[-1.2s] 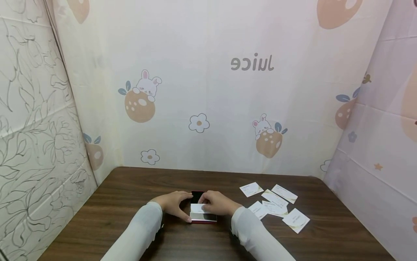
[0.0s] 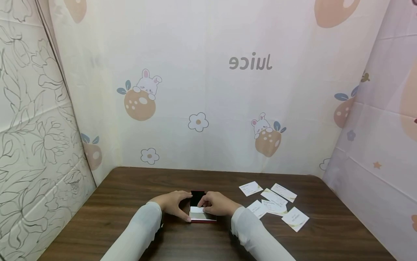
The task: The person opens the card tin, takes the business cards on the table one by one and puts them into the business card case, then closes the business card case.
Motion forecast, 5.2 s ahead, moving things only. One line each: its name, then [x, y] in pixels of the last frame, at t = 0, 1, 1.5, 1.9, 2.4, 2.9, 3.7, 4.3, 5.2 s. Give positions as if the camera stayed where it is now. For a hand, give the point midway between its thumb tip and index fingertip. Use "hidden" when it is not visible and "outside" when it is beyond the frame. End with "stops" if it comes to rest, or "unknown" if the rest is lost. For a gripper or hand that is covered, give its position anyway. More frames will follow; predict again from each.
white business card: [257, 210] [257, 210] [257, 210] [254, 211] [254, 211] [256, 210] [258, 210] [255, 209] [244, 202]
right hand: [208, 211] [224, 206] [252, 207] [262, 212] [265, 213] [265, 212] [265, 212] [264, 205] [252, 196]

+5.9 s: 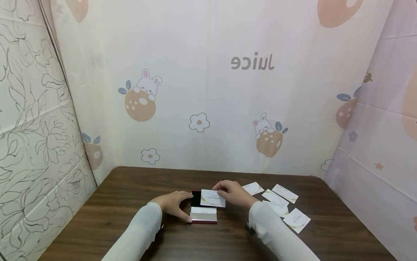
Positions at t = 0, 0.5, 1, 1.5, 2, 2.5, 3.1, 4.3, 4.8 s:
white business card: [213, 199] [204, 202] [203, 204] [202, 210] stops
right hand: [222, 192] [213, 195] [211, 198] [211, 209] [212, 211] [212, 211] [221, 204] [282, 199] [283, 202]

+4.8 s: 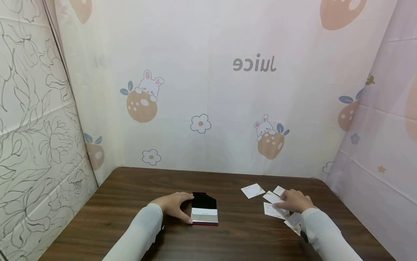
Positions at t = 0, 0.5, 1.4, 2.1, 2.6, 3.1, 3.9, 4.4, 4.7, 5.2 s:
white business card: [273, 198] [273, 199] [275, 200] [276, 200] [271, 198] [255, 198] [219, 202] [206, 204] [204, 205] [204, 209]
right hand: [284, 204] [284, 204] [285, 201] [290, 196] [285, 193] [266, 192] [227, 195] [214, 198] [212, 199] [212, 205]

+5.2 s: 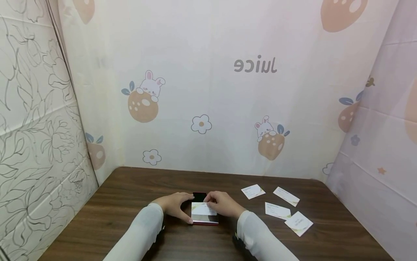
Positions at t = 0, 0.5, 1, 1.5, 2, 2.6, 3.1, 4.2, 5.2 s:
right hand: [212, 206] [212, 212] [213, 213] [220, 202] [248, 191] [258, 194] [257, 196] [260, 197] [262, 189]

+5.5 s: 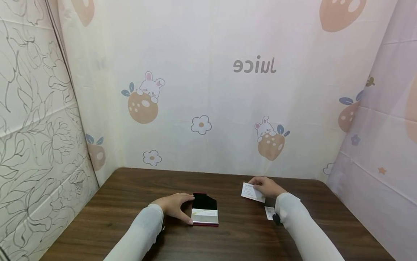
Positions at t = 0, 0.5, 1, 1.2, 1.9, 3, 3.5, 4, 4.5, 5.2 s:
white business card: [253, 193] [242, 193] [220, 198] [213, 201] [204, 206] [203, 212] stops
right hand: [259, 187] [247, 187] [225, 192] [218, 195] [209, 200] [210, 212] [211, 214] [218, 210] [242, 208] [277, 213]

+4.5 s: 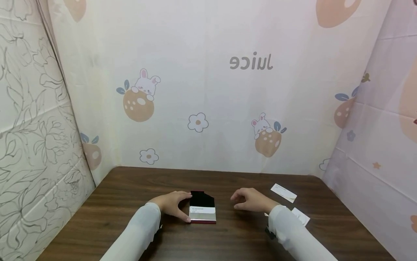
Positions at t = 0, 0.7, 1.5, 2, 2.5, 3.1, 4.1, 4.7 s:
white business card: [275, 210] [274, 210] [275, 211] [273, 209] [271, 206] [263, 201] [233, 199] [205, 201]
right hand: [240, 206] [274, 209] [278, 213] [276, 210] [274, 204] [268, 197] [240, 192] [213, 196]

